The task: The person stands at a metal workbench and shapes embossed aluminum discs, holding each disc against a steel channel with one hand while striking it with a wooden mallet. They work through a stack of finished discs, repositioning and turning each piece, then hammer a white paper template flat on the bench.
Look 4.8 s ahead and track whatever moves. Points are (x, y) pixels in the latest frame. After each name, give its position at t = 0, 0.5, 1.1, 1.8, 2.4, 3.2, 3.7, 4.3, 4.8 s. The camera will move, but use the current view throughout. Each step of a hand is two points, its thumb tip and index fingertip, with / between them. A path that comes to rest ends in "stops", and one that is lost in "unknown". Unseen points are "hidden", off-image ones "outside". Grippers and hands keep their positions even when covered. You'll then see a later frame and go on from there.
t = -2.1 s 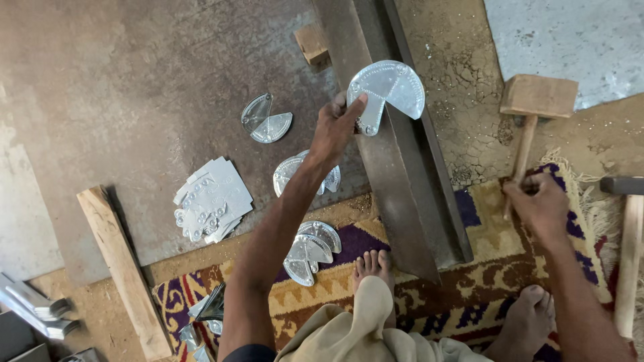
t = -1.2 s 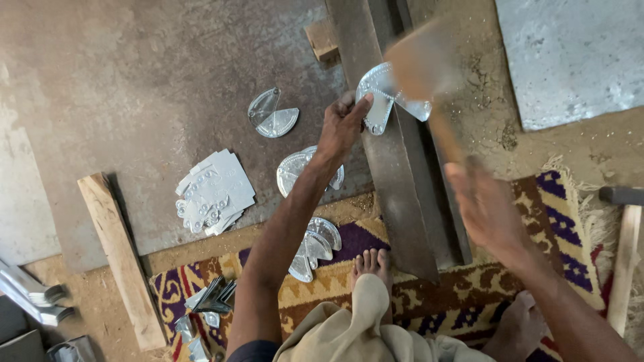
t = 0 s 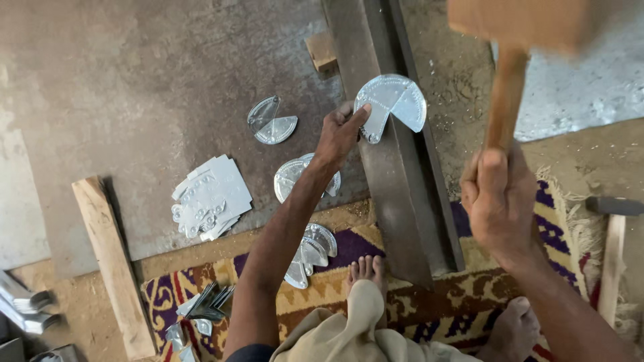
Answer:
wooden mallet: (515, 45) (433, 76) (531, 119) (532, 122) (532, 122) (572, 77) (561, 71) (457, 111) (511, 109)
notched embossed aluminum disc: (390, 102) (391, 108) (395, 111) (396, 133) (395, 128) (394, 125) (396, 127) (395, 124) (413, 140)
left hand: (367, 109)/(371, 114) (369, 114)/(374, 115) (378, 101)/(374, 105) (379, 129)/(372, 136) (380, 120)/(376, 127) (379, 115)/(371, 121) (379, 117)/(373, 124) (378, 113)/(372, 120) (395, 159)/(423, 111)
right hand: (496, 170)/(472, 187) (451, 162)/(457, 150) (523, 176)/(538, 190) (399, 116)/(399, 128) (438, 120)/(449, 113) (564, 157)/(529, 178) (513, 173)/(484, 193) (463, 194)/(462, 214) (490, 192)/(484, 205)

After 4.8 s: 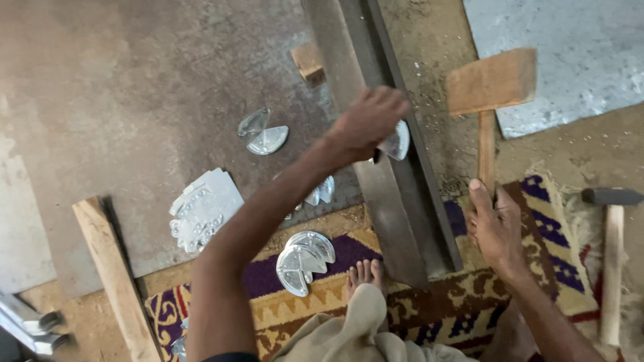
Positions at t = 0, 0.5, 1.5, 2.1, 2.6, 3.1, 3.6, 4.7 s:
wooden mallet: (489, 103) (467, 115) (428, 102) (501, 126) (492, 126) (477, 121) stops
notched embossed aluminum disc: (394, 139) (370, 101) (368, 101) (262, 120) (251, 125) stops
notched embossed aluminum disc: hidden (288, 188) (288, 188) (288, 188) (286, 183) (325, 158) (343, 173) (354, 217)
left hand: (382, 157)/(406, 108) (367, 112)/(363, 123) (365, 110)/(364, 124) (276, 147)/(273, 129) (291, 195)/(263, 177) (311, 165)/(306, 161) (322, 177)/(316, 169) (294, 262)/(265, 250)
right hand: (475, 185)/(470, 198) (461, 191)/(459, 210) (438, 173)/(432, 190) (480, 188)/(482, 199) (470, 187)/(474, 199) (417, 200)/(441, 154) (350, 230)/(368, 166) (348, 223)/(354, 211)

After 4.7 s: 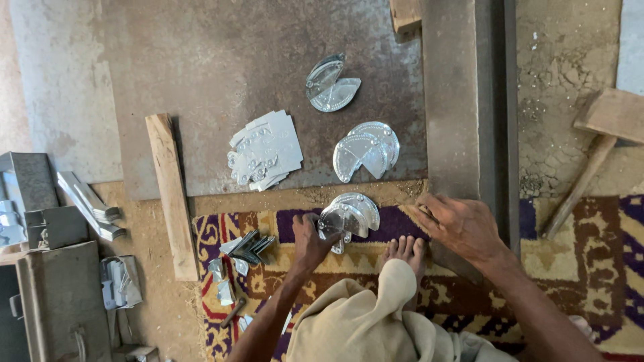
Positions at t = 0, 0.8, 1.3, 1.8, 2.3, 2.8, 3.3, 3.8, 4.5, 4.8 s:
wooden mallet: (610, 133) (610, 133) (610, 133) (610, 133) (610, 133) (610, 133) (610, 133) (640, 109) (548, 72) (563, 77)
notched embossed aluminum disc: (428, 212) (396, 185) (406, 196) (416, 190) (418, 193) (473, 119) (489, 67) stops
notched embossed aluminum disc: (339, 222) (390, 190) (402, 198) (386, 175) (339, 156) stops
left hand: (341, 235)/(315, 216) (397, 207)/(390, 179) (401, 233)/(399, 179) (362, 184)/(367, 181) (318, 161)/(312, 158) (442, 132)/(434, 130) (454, 64)/(453, 65) (450, 77)/(456, 79) stops
right hand: (416, 215)/(426, 204) (378, 246)/(404, 159) (398, 252)/(413, 163) (398, 231)/(428, 159) (399, 234)/(434, 158) (454, 186)/(548, 130) (558, 204)/(580, 212) (595, 184)/(582, 205) (541, 176)/(528, 193) (551, 167)/(534, 194)

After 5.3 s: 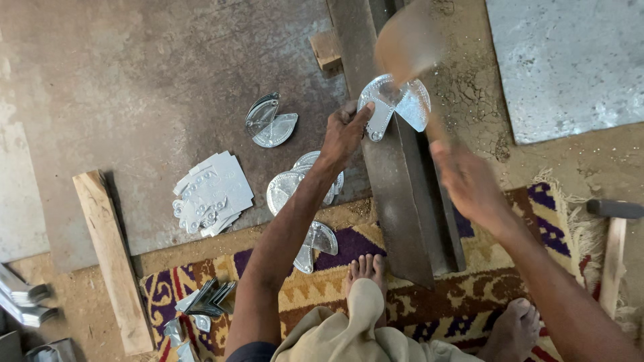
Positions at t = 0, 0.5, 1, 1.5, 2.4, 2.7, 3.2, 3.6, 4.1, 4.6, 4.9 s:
wooden mallet: (418, 68) (442, 50) (498, 81) (521, 125) (521, 125) (521, 125) (523, 128) (634, 93) (426, 117) (549, 69) (461, 104)
notched embossed aluminum disc: (394, 102) (394, 100) (394, 105) (397, 117) (394, 142) (396, 134) (392, 124) (392, 124) (392, 128) (395, 123) (394, 123)
left hand: (371, 106)/(374, 107) (373, 107)/(376, 109) (374, 114)/(379, 118) (380, 109)/(378, 111) (383, 131)/(382, 134) (382, 125)/(379, 129) (379, 115)/(373, 117) (378, 115)/(372, 117) (380, 115)/(377, 120) (378, 119)/(375, 125) (377, 112)/(369, 110)
right hand: (440, 139)/(439, 164) (460, 143)/(456, 162) (493, 168)/(482, 202) (497, 139)/(497, 134) (399, 117)/(397, 130) (445, 113)/(452, 114) (513, 174)/(504, 183) (520, 162)/(490, 183) (447, 191)/(442, 209) (506, 172)/(483, 191) (461, 177)/(457, 198)

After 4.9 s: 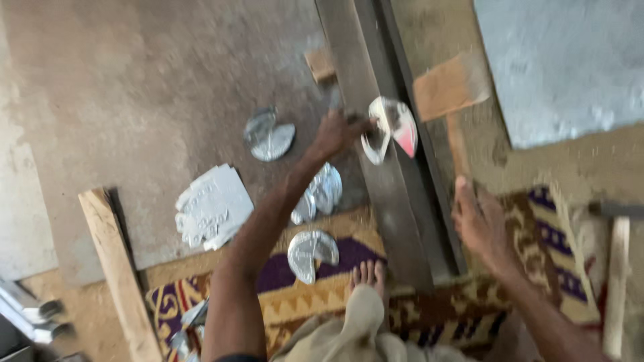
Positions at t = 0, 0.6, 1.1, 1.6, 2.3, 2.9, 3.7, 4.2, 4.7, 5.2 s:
wooden mallet: (452, 107) (474, 133) (626, 169) (580, 94) (501, 143) (501, 145) (503, 145) (496, 149) stops
notched embossed aluminum disc: (389, 127) (376, 107) (384, 107) (387, 107) (285, 122) (266, 143) stops
notched embossed aluminum disc: (313, 251) (313, 251) (313, 251) (313, 251) (313, 251) (313, 251) (313, 254) (313, 256) (346, 248) (343, 248)
left hand: (372, 117)/(364, 115) (388, 118)/(369, 108) (376, 117)/(366, 121) (379, 117)/(374, 127) (292, 147)/(288, 136) (294, 213)/(267, 191) (320, 276)/(291, 254) (307, 259)/(296, 251) (354, 286)/(345, 232) (346, 275)/(339, 229)
right hand: (457, 178)/(454, 199) (471, 199)/(462, 211) (602, 207)/(546, 213) (483, 187)/(475, 188) (482, 200)/(483, 210) (482, 201)/(486, 210) (487, 209)/(498, 226) (391, 249)/(400, 223) (343, 299)/(349, 213) (352, 298)/(351, 212)

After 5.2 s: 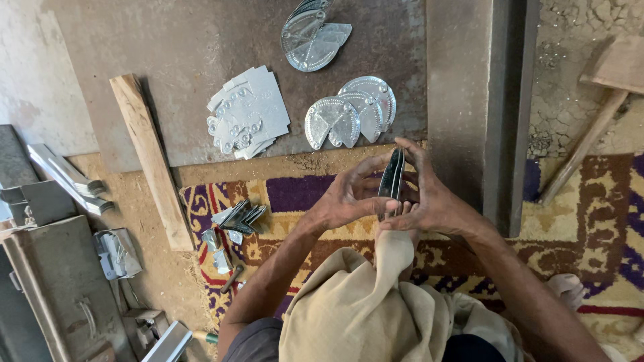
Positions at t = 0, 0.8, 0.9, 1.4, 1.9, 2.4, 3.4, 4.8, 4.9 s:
wooden mallet: (621, 86) (621, 86) (621, 86) (621, 86) (621, 86) (621, 86) outside outside outside
notched embossed aluminum disc: (393, 179) (393, 179) (394, 180) (403, 175) (407, 155) (476, 121) (493, 3) stops
notched embossed aluminum disc: hidden (384, 180) (381, 181) (361, 147) (374, 150) stops
left hand: (388, 208)/(385, 156) (386, 201)/(383, 159) (382, 200)/(380, 159) (343, 155)/(338, 153) (398, 183)/(389, 152) (440, 125)/(436, 108) (455, 3)/(464, 12) (457, 5)/(462, 13) (457, 9)/(462, 14)
right hand: (388, 232)/(404, 140) (389, 222)/(405, 141) (389, 222)/(406, 142) (388, 214)/(418, 140) (384, 205)/(432, 119) (475, 155)/(536, 101) (575, 140)/(566, 161) (531, 84)/(518, 115) (569, 90)/(539, 114)

